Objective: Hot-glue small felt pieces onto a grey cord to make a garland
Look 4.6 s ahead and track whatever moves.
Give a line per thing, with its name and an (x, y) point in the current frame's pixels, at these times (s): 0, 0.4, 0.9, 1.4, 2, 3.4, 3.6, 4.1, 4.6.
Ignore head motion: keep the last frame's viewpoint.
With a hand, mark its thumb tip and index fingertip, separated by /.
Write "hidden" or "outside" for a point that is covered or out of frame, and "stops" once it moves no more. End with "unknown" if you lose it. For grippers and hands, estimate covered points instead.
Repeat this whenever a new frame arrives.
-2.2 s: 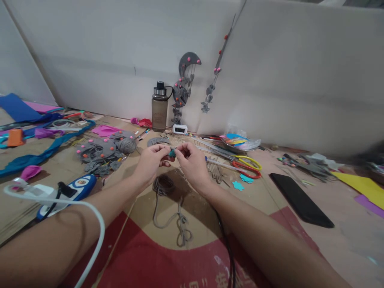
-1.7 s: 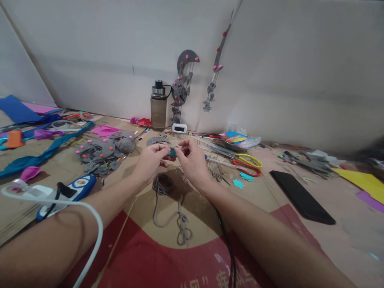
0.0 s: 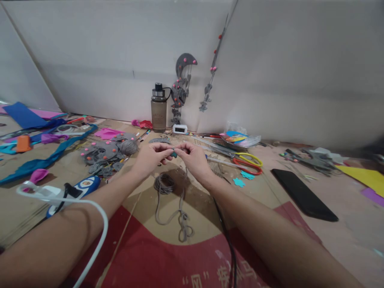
small teal felt piece: (174, 154) (172, 152) (172, 150) (172, 149) (174, 149) (175, 149) (176, 150) (171, 148) (163, 143)
left hand: (175, 150)/(174, 150) (174, 148)/(171, 150) (173, 146)/(170, 146) (173, 146)/(172, 148) (175, 148)/(174, 149) (176, 148)/(175, 149) (176, 149)/(174, 149) (171, 147)/(167, 147) (160, 142)/(158, 143)
right hand: (176, 149)/(176, 149) (177, 150)/(177, 149) (175, 149)/(174, 148) (176, 149)/(174, 149) (178, 150)/(175, 151) (179, 148)/(181, 151) (179, 147)/(179, 147) (177, 151)/(176, 151) (180, 151)/(179, 157)

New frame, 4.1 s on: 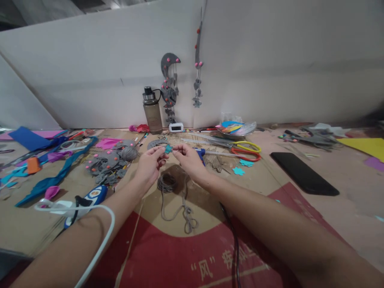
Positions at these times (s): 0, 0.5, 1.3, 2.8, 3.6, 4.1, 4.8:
small teal felt piece: (168, 149) (159, 146) (157, 143) stops
blue hot glue gun: (200, 154) (197, 153) (193, 152) (176, 147) (176, 147) (177, 146) (189, 140)
left hand: (167, 148)/(164, 149) (157, 145)/(155, 146) stops
right hand: (173, 151)/(173, 151) (177, 151)/(177, 156) (194, 159)/(198, 160) (175, 158)/(174, 152) (176, 158)/(173, 152) (176, 158)/(174, 151) (186, 149)/(185, 146)

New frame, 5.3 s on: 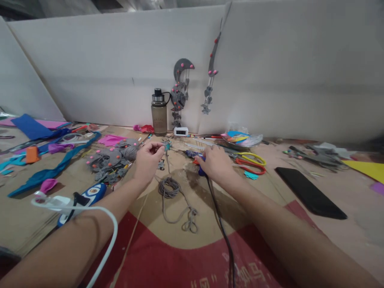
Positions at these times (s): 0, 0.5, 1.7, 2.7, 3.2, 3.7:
small teal felt piece: (167, 146) (170, 148) (174, 152) (175, 156) stops
left hand: (165, 147)/(164, 147) (168, 149)/(167, 149) (173, 151)/(171, 151) (177, 154)/(173, 158) (174, 153)/(171, 155) (173, 153)/(169, 157)
right hand: (195, 156)/(201, 158) (171, 152)/(175, 150) (175, 150)/(177, 151) (175, 155)/(177, 157) stops

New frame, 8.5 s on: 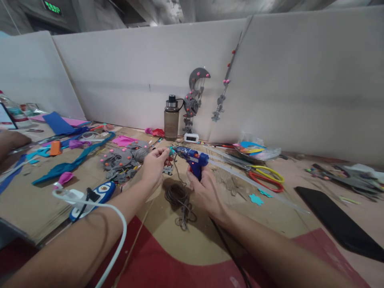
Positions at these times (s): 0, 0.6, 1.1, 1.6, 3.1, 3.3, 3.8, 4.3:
small teal felt piece: (172, 150) (172, 150) (172, 150) (169, 150) (183, 158) (184, 159) (185, 161) (186, 162)
blue hot glue gun: (194, 159) (195, 160) (195, 160) hidden (217, 168) (217, 168) (217, 168) hidden
left hand: (172, 149)/(170, 152) (172, 149)/(169, 152) (172, 149)/(169, 152) (169, 148)/(167, 152) (182, 156)/(181, 158) (184, 156)/(181, 160) (185, 159)/(183, 161) (187, 161)/(185, 163)

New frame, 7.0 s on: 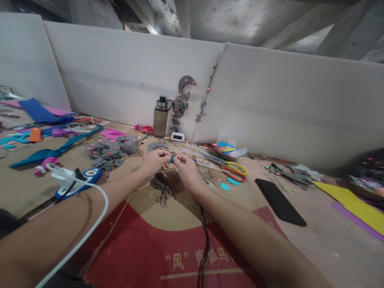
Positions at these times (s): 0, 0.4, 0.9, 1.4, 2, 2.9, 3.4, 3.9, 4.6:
small teal felt piece: (172, 159) (173, 159) (172, 159) (173, 159) (173, 159) (159, 146) stops
blue hot glue gun: hidden hidden hidden hidden hidden (185, 163) (193, 147) (187, 148) (177, 149)
left hand: (174, 157)/(171, 158) (170, 152)/(172, 155) (164, 145)/(162, 155) (174, 154)/(173, 159) (173, 158)/(172, 160) (159, 145)/(157, 146) stops
right hand: (174, 158)/(174, 160) (177, 156)/(176, 159) (175, 158)/(175, 160) (175, 157)/(175, 159) (174, 158)/(174, 161) (187, 158)/(192, 164) (189, 156)/(190, 151) unknown

